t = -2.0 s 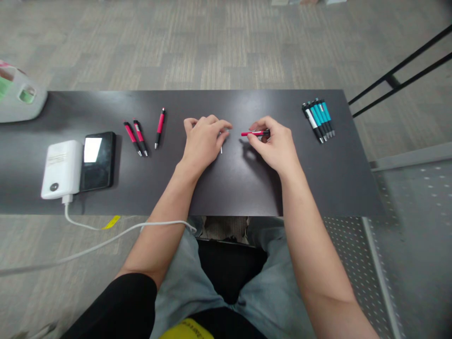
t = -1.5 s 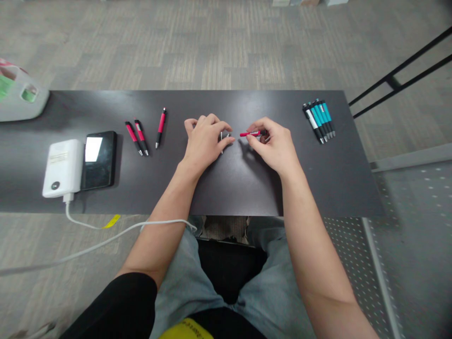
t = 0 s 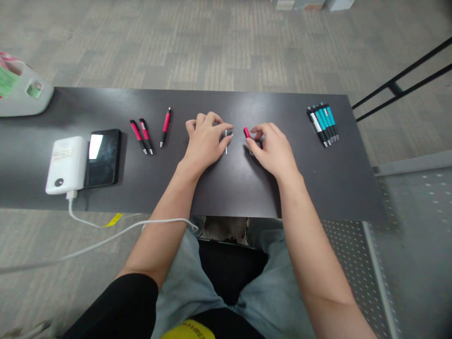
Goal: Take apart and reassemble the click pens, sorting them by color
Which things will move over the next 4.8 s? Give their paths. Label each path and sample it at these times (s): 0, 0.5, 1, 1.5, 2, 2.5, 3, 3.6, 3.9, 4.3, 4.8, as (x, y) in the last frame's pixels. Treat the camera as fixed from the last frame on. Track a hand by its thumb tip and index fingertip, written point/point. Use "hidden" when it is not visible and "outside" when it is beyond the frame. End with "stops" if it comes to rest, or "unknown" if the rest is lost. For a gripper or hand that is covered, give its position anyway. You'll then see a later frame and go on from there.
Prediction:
red click pen (barrel): (248, 135) (249, 132) (251, 127) (257, 127) (250, 133) (247, 136) (208, 104) (211, 105) (218, 116) (222, 127) (227, 133)
white ink refill: (226, 141) (226, 141) (226, 141) (226, 141) (226, 141) (226, 141) (226, 141) (236, 132) (244, 132) (255, 129) (261, 122)
left hand: (230, 138)/(232, 133) (229, 138)/(230, 135) (226, 135)/(228, 135) (226, 134)/(228, 136) (238, 125)/(238, 127) (245, 129)/(239, 132) (214, 94)/(211, 94) (220, 103)/(216, 103) (224, 118)/(222, 117) (228, 130)/(228, 128) (237, 138)/(234, 135)
right hand: (247, 142)/(247, 137) (247, 141)/(254, 139) (250, 137)/(250, 132) (248, 134)/(256, 130) (247, 140)/(249, 137) (241, 141)/(244, 138) (226, 150)/(222, 144) (240, 139)/(249, 145) (250, 137)/(259, 144) (261, 128)/(266, 131) (269, 117)/(270, 124)

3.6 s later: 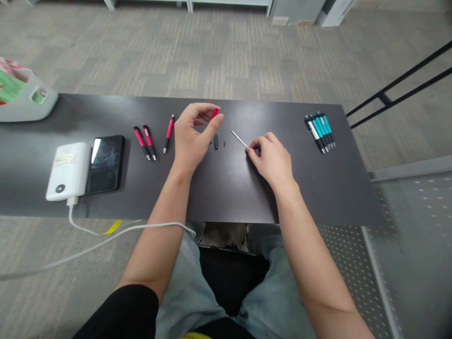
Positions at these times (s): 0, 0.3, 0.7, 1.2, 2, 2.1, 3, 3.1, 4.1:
red click pen (barrel): (215, 114) (221, 124) (225, 134) (229, 140) (226, 135) (226, 136) (235, 135) (236, 138) (225, 137)
white ink refill: (240, 140) (247, 140) (259, 139) (265, 133) (317, 94) (296, 97) (290, 119) (284, 123) (238, 124)
left hand: (224, 112)/(219, 111) (227, 125)/(224, 124) (230, 137)/(230, 135) (239, 145)/(236, 142) (239, 119)/(229, 123) (237, 116)/(229, 122) (250, 139)/(241, 134) (253, 144)/(243, 139) (239, 141)/(230, 138)
right hand: (242, 145)/(250, 151) (251, 143)/(260, 151) (263, 136)/(267, 138) (271, 126)/(271, 132) (302, 109)/(289, 118) (290, 110)/(279, 114) (262, 121)/(266, 126) (256, 127)/(259, 128) (228, 129)/(233, 135)

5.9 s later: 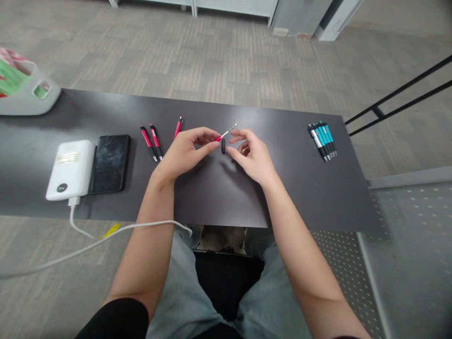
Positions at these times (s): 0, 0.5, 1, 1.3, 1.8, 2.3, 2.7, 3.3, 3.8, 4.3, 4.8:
red click pen (barrel): (215, 139) (211, 138) (208, 137) (201, 131) (214, 137) (239, 163) (257, 165) (258, 157) (254, 155) stops
white ink refill: (228, 131) (222, 126) (218, 123) (208, 115) (225, 122) (255, 143) (275, 150) (268, 153) hidden hidden hidden
black pen grip section: (223, 146) (226, 148) (223, 148) (223, 148) (258, 124) (289, 123) (306, 133) (286, 146) (274, 155) (271, 152) (268, 155)
left hand: (222, 145)/(219, 143) (216, 143)/(214, 140) (213, 141)/(211, 138) (209, 134)/(202, 133) (226, 142)/(217, 139) (251, 165)/(245, 157) (268, 170)/(261, 164) (275, 164)/(260, 157) (264, 158)/(253, 159) (260, 156)/(251, 155) (266, 159)/(250, 157)
right hand: (220, 149)/(226, 134) (226, 154)/(221, 147) (224, 156)/(221, 143) (223, 153)/(220, 149) (254, 126)/(251, 124) (279, 124)/(277, 120) (290, 131)/(291, 133) (272, 148)/(284, 140) (262, 157)/(271, 156) (267, 155)/(270, 152) (265, 150)/(274, 160)

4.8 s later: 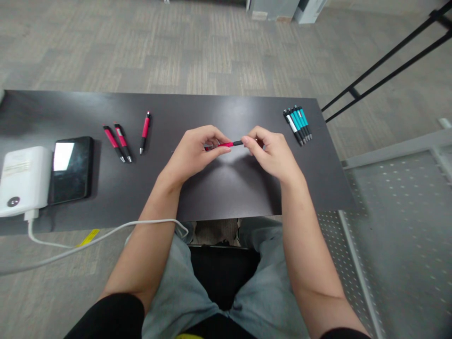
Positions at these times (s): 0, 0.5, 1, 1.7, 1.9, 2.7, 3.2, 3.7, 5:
red click pen (barrel): (226, 145) (224, 142) (228, 141) (227, 141) (226, 140) (160, 126) (182, 137) (208, 139) (217, 141)
black pen grip section: (238, 143) (239, 139) (238, 139) (235, 140) (234, 139) (168, 118) (194, 131) (219, 136) (227, 140)
silver pen tip: hidden hidden hidden hidden hidden (173, 154) (216, 125) (227, 134) (234, 139)
left hand: (238, 148)/(225, 147) (235, 146)/(226, 141) (232, 142)/(227, 147) (228, 142)/(226, 145) (228, 143)/(223, 145) (161, 130)/(162, 131) (184, 139)/(184, 139) (212, 142)/(210, 141) (219, 144)/(219, 147)
right hand: (233, 139)/(248, 149) (233, 132)/(249, 146) (233, 131)/(249, 144) (228, 132)/(244, 146) (226, 131)/(242, 145) (183, 159)/(173, 161) (212, 122)/(223, 124) (220, 133)/(230, 133) (222, 132)/(239, 143)

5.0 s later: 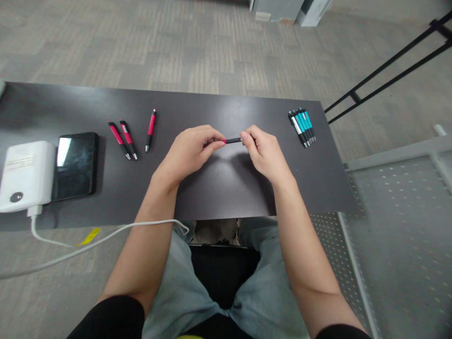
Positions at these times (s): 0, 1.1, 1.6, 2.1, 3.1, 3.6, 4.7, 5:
red click pen (barrel): (223, 141) (222, 141) (230, 135) (239, 135) (278, 122) (294, 126) (287, 122) (291, 121)
black pen grip section: (233, 140) (232, 138) (233, 131) (248, 124) hidden hidden hidden hidden
silver pen tip: (242, 139) hidden (235, 128) (256, 116) hidden hidden hidden hidden
left hand: (225, 144)/(225, 147) (224, 143)/(223, 145) (235, 146)/(223, 145) (236, 153)/(228, 141) (225, 140)/(219, 129) (230, 143)/(223, 139) stops
right hand: (229, 132)/(245, 144) (228, 129)/(244, 143) (219, 140)/(227, 141) (236, 125)/(241, 131) (278, 130)/(290, 131) (294, 140)/(297, 139) (290, 130)/(294, 121) (293, 129)/(293, 124)

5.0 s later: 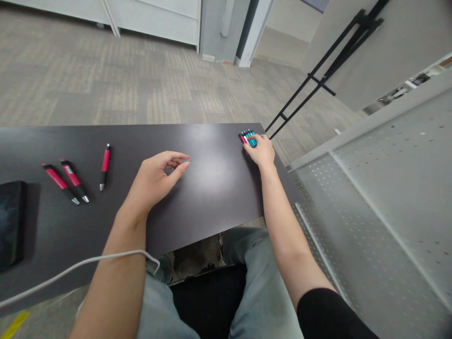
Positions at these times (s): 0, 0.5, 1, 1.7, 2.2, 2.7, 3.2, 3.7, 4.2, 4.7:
red click pen with black grip: (105, 167) (105, 167) (105, 167) (112, 158) (187, 162) (186, 164) (189, 159) (195, 158) (199, 161) (204, 156)
left hand: (192, 164)/(189, 162) (192, 165)/(189, 163) (188, 166)/(187, 168) (3, 124)/(26, 145) (151, 141)/(147, 150) (186, 145)/(178, 151) (184, 135)/(185, 149) (183, 133)/(185, 146) (187, 133)/(181, 147) (149, 152)/(149, 148)
right hand: (246, 145)/(246, 141) (246, 145)/(246, 140) (213, 133)/(211, 128) (119, 161)/(122, 161) (183, 164)/(188, 163) (180, 165)/(178, 165) (186, 161)/(184, 177) (187, 157)/(190, 163) (184, 161)/(190, 162) (195, 158)/(202, 160)

